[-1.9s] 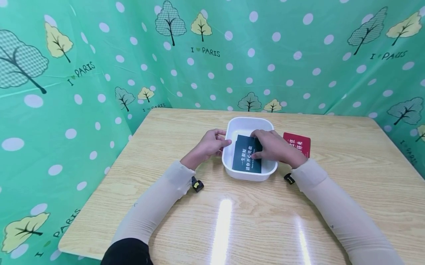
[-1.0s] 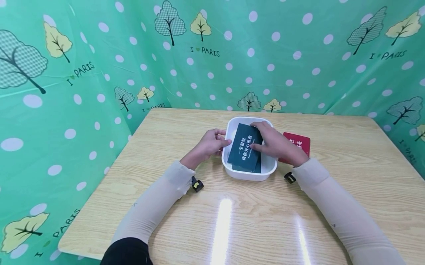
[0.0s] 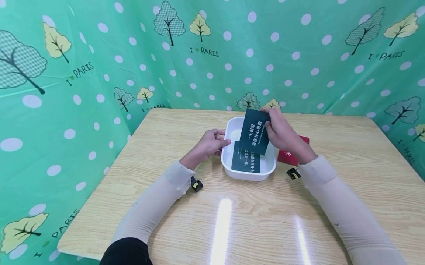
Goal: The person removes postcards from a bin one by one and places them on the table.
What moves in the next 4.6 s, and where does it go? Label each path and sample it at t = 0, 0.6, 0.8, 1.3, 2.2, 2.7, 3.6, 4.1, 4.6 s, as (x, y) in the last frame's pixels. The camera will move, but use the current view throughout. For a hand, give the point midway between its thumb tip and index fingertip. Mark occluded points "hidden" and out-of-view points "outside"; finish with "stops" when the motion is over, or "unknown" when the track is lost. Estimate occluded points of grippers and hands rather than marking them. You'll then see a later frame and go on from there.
dark green postcard with white Chinese text: (255, 132) (264, 122) (270, 119) (283, 115) (297, 126) (297, 136) (294, 147) stops
right hand: (262, 115) (276, 105) (283, 101) (299, 96) (310, 102) (303, 113) (298, 135) (297, 137) (297, 138)

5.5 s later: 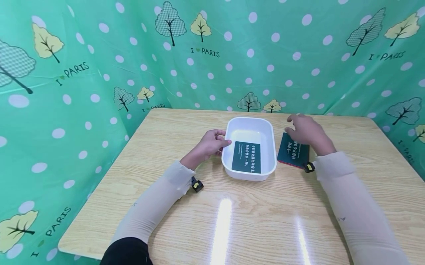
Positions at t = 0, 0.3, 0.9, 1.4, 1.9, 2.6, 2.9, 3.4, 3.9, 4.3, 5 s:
dark green postcard with long lines of white text: (246, 157) (246, 157) (246, 157) (246, 157) (246, 157) (247, 158) (247, 157) (247, 155) (247, 154) (248, 152) (252, 148)
right hand: (286, 125) (274, 124) (254, 132) (246, 141) (245, 148) (244, 152) (244, 152) (245, 151) (245, 149) (245, 144) (253, 131)

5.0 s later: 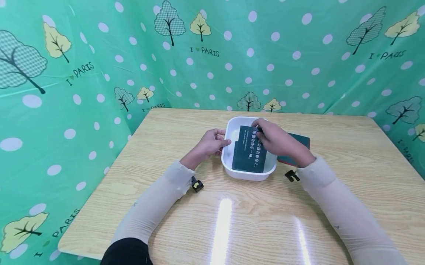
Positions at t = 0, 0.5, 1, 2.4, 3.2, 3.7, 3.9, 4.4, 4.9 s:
dark green postcard with long lines of white text: (252, 147) (257, 137) (269, 123) (298, 125) (300, 141) (297, 145) (296, 146) (294, 148) (293, 149)
right hand: (253, 130) (263, 119) (281, 104) (308, 103) (303, 121) (298, 130) (297, 131) (294, 135) (293, 137)

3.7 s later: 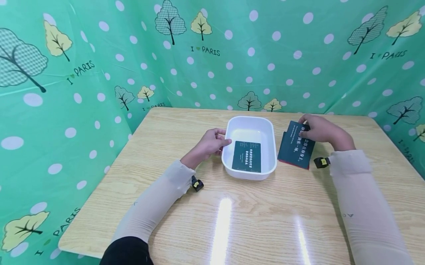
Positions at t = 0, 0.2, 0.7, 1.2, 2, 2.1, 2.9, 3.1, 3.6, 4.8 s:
right hand: (298, 129) (297, 131) (295, 135) (293, 136) (293, 133) (292, 131) (272, 128) (267, 129) (255, 132) (247, 146)

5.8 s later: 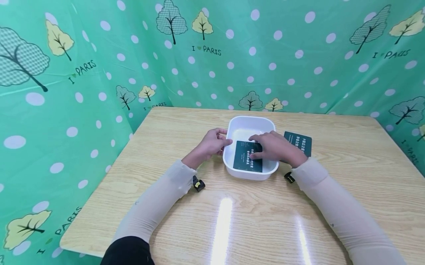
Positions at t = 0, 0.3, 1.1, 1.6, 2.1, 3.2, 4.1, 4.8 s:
dark green postcard with white text and faint patterns: (248, 156) (248, 156) (249, 156) (249, 156) (250, 154) (254, 149) (267, 130) (285, 122)
right hand: (248, 149) (248, 152) (248, 152) (248, 152) (249, 149) (255, 131) (275, 109) (298, 99)

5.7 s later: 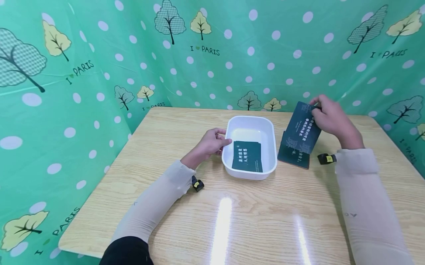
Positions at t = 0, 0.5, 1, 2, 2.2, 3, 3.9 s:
dark green postcard with white text and faint patterns: (303, 128) (302, 137) (297, 142) (294, 148) (294, 149) (291, 152) (291, 152)
right hand: (312, 103) (307, 114) (301, 123) (294, 137) (294, 138) (284, 124) (258, 129)

